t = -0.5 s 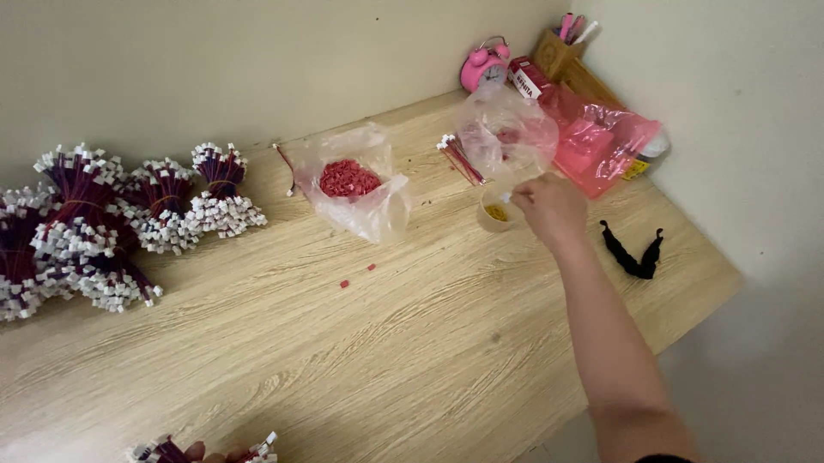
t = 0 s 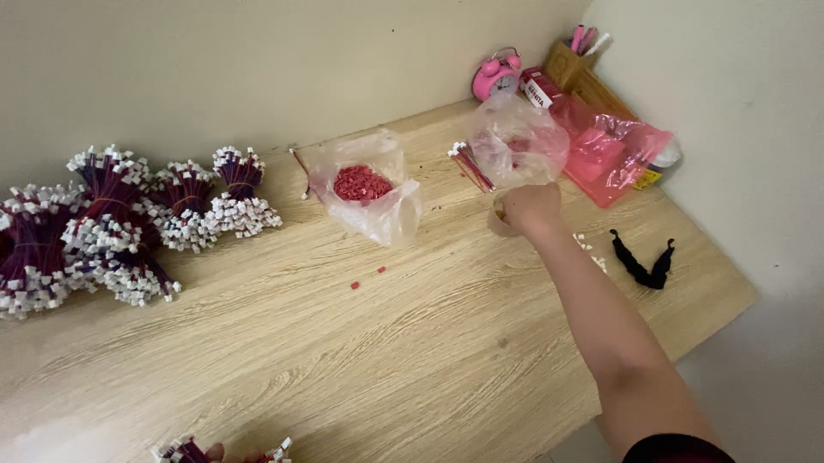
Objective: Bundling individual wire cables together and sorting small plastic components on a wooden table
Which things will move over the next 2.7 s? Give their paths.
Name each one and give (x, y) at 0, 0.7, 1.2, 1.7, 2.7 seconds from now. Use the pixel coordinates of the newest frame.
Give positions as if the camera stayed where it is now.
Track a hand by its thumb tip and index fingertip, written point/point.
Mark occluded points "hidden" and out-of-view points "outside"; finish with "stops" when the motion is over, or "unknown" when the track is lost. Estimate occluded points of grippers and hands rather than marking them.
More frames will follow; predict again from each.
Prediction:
bundle of red and purple wires with white connectors: hidden (255, 456) outside outside (229, 443)
thin yellow rubber band: hidden (380, 280) (279, 429) (308, 417) outside
right hand: (508, 215)/(514, 212) (384, 280)/(387, 285) (280, 432)/(288, 441) (318, 369)/(302, 399) (301, 454)/(261, 419)

